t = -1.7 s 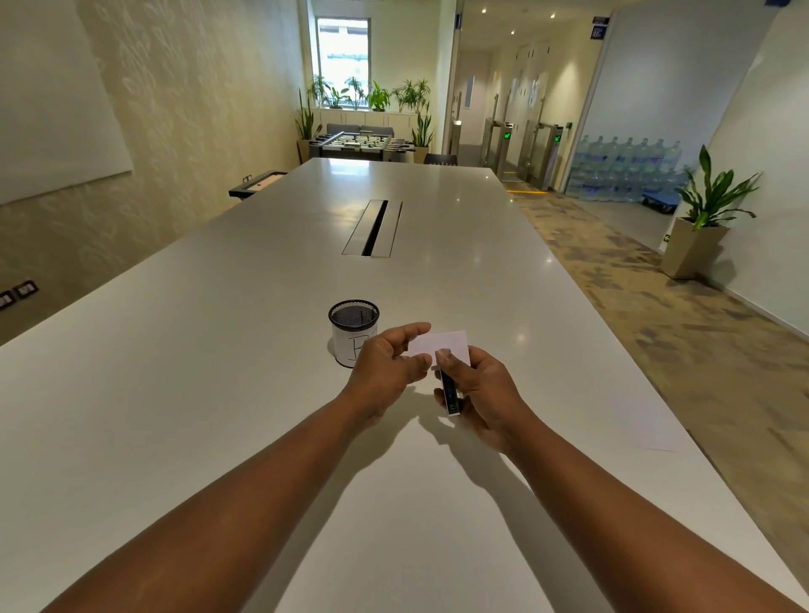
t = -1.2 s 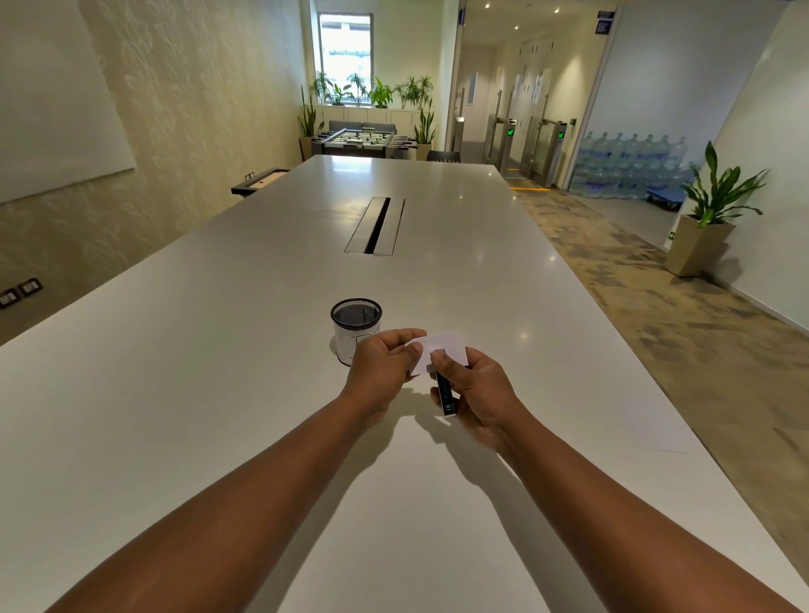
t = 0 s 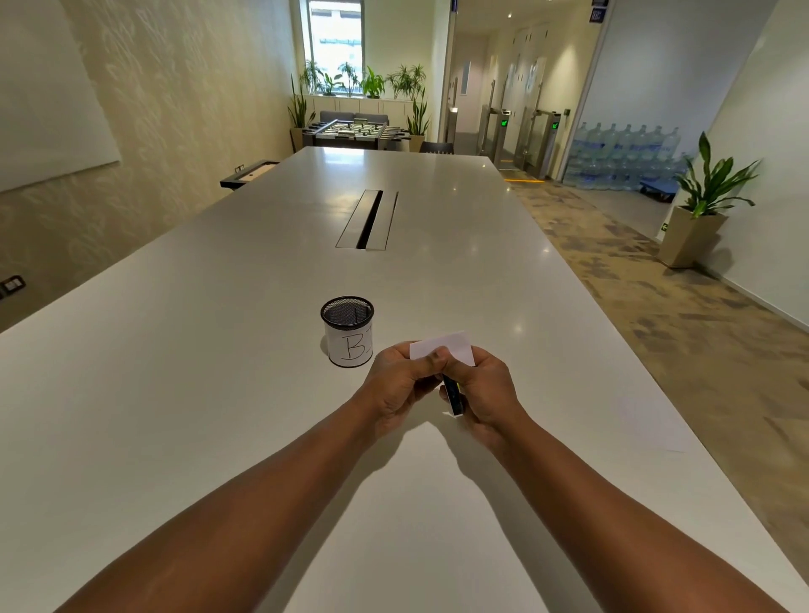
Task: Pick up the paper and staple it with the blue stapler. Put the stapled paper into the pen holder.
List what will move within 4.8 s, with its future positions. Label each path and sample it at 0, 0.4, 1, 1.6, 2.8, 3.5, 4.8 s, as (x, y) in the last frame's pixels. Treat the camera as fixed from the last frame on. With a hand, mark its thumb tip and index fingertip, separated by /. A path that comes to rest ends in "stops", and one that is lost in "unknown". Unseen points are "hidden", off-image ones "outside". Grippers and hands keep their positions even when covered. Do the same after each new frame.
small pale pink paper: (441, 349) (442, 341) (415, 352) (409, 364) (430, 338) stops
blue stapler: (453, 393) (453, 385) (503, 375) (503, 388) hidden hidden hidden
left hand: (444, 351)/(446, 347) (429, 337)/(441, 340) (415, 357)/(410, 347) (413, 368)/(405, 359) (415, 322)/(411, 328) (413, 341)/(421, 332) (409, 343)/(423, 336)
right hand: (437, 354)/(436, 352) (441, 344)/(434, 348) (489, 370)/(508, 379) (493, 383)/(519, 396) (452, 341)/(445, 324) (455, 343)/(442, 331) (456, 344)/(445, 333)

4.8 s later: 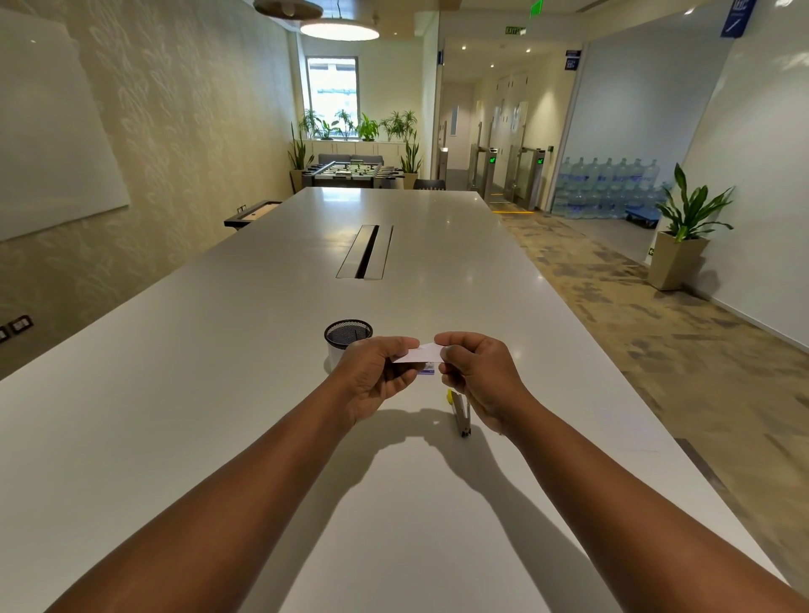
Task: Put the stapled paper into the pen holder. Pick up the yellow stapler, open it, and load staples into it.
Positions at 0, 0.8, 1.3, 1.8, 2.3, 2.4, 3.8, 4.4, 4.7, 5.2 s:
small pale pink paper: (421, 354) (421, 361) (424, 363) (425, 363) (420, 366) (423, 366) (415, 364) (383, 320) (350, 324) hidden
left hand: (404, 355)/(416, 348) (418, 345)/(410, 354) (422, 360)/(415, 358) (420, 362)/(413, 357) (415, 359)/(406, 357) (420, 364)/(410, 357) (388, 383)/(381, 380) (311, 404)/(316, 410) (306, 389)/(310, 396) (307, 387)/(311, 394)
right hand: (445, 354)/(435, 345) (438, 360)/(433, 348) (441, 362)/(435, 351) (440, 363)/(434, 352) (436, 368)/(430, 353) (437, 367)/(431, 353) (442, 366)/(437, 366) (408, 320)/(396, 317) (379, 319)/(367, 323) (374, 335)/(364, 334)

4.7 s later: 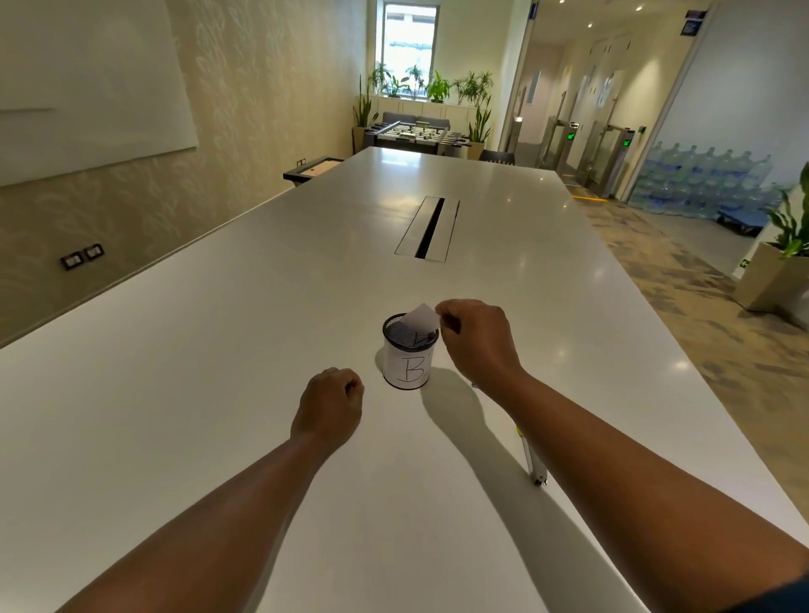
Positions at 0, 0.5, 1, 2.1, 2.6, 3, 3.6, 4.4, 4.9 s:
yellow stapler: (535, 460) (535, 460) (535, 460) (517, 436) (522, 438) (517, 446) (517, 453) (505, 451) (510, 452)
left hand: (355, 386)/(358, 395) (356, 384)/(359, 392) (420, 413)/(425, 425) (492, 445)/(498, 400) (498, 439)/(513, 404) (497, 415)/(490, 455) (492, 414)/(482, 452) (468, 400)/(471, 412) (481, 405)/(480, 408)
right hand: (454, 324)/(438, 327) (444, 341)/(431, 337) (536, 386)/(524, 378) (518, 452)/(521, 426) (513, 440)/(510, 442) (508, 437)/(512, 456) (534, 432)/(533, 452) (516, 461)/(531, 466) (520, 466)/(514, 470)

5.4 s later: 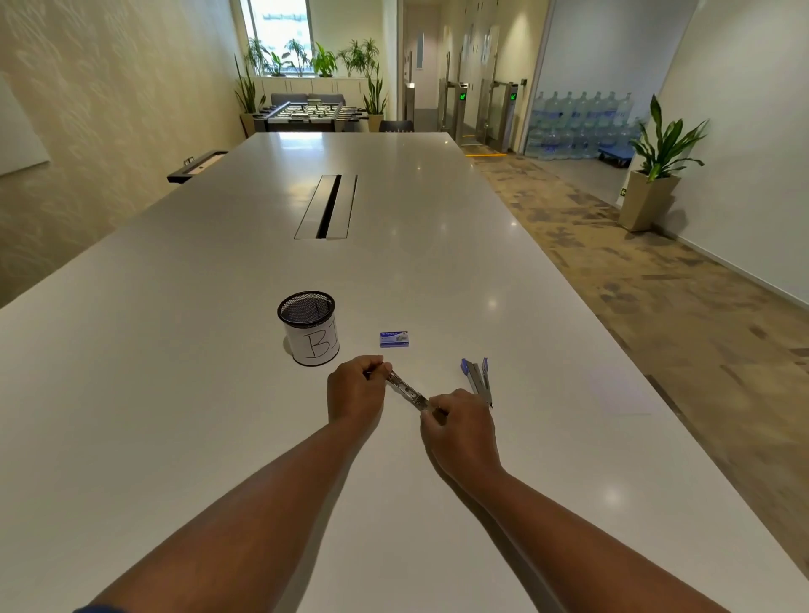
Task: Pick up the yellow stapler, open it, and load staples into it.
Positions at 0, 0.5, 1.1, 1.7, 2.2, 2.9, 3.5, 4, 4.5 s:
yellow stapler: (417, 399) (418, 405) (411, 419) stops
left hand: (387, 365)/(384, 362) (397, 371)/(401, 369) (393, 373)/(399, 362) (388, 375)/(397, 361) (400, 367)/(398, 362) (400, 366)/(399, 362) (385, 350)/(379, 328) (401, 343)/(399, 332) (397, 342)/(398, 335)
right hand: (435, 413)/(435, 429) (421, 411)/(429, 427) (409, 405)/(401, 360) (406, 409)/(402, 379) (409, 410)/(407, 383) (409, 405)/(408, 382) (425, 356)/(420, 339) (404, 343)/(410, 324) (416, 343)/(411, 331)

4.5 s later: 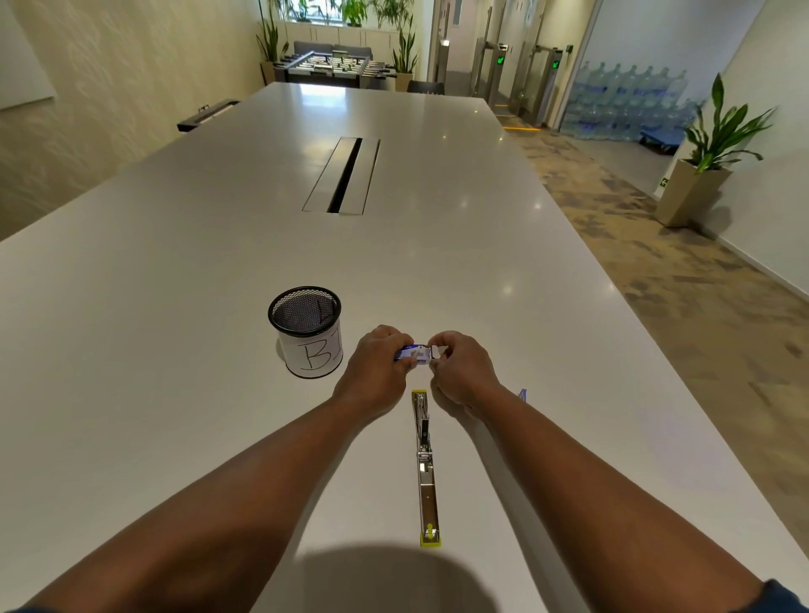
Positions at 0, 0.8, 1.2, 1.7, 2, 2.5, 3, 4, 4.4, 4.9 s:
strip of staples: hidden hidden hidden hidden (425, 370) hidden hidden (423, 368) (418, 375) (405, 402)
left hand: (412, 357)/(414, 347) (413, 357)/(414, 348) (414, 355)/(414, 349) (412, 356)/(413, 346) (412, 356)/(413, 346) (411, 356)/(414, 348) (411, 353)/(414, 343) (415, 368)/(428, 361) (412, 376)/(418, 384) (398, 398)/(404, 412)
right hand: (436, 360)/(430, 343) (432, 349)/(435, 358) (427, 352)/(433, 359) (433, 364)/(430, 374) (456, 353)/(444, 353) (435, 353)/(425, 359) (434, 355)/(424, 357) (429, 375)/(428, 385) (445, 382)/(430, 382) (413, 443)/(419, 411)

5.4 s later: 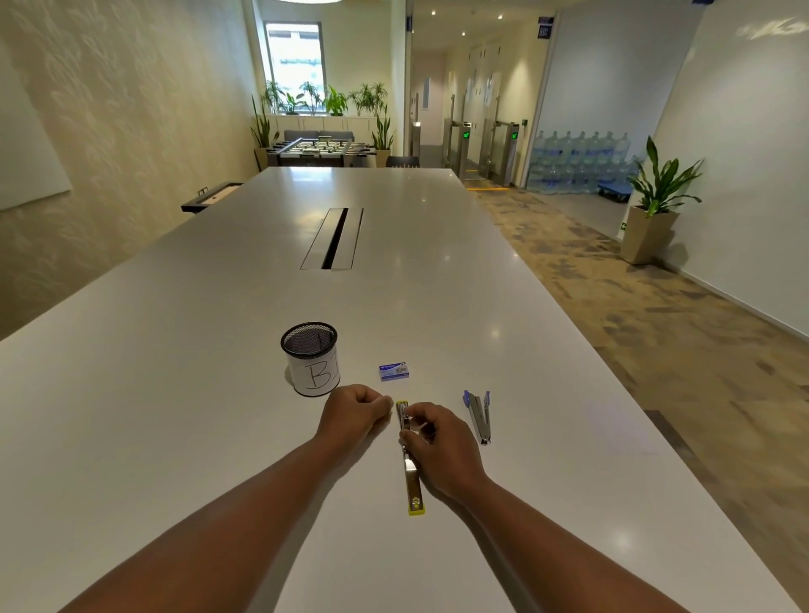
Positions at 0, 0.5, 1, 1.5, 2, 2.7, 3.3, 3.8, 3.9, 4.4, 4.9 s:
left hand: (392, 406)/(387, 412) (398, 407)/(405, 405) (400, 408)/(409, 407) (399, 409)/(409, 409) (398, 415)/(406, 403) (396, 417)/(396, 404) (391, 408)/(394, 406) (391, 405)/(394, 405) (391, 406)/(396, 406) (374, 406)/(381, 399) (404, 403)/(401, 403)
right hand: (403, 434)/(403, 414) (403, 432)/(412, 404) (402, 432)/(412, 402) (401, 431)/(415, 401) (401, 432)/(415, 402) (400, 432)/(414, 407) (399, 431)/(410, 411) (400, 430)/(401, 437) (394, 433)/(399, 437) (393, 446)/(417, 460) (402, 444)/(425, 457)

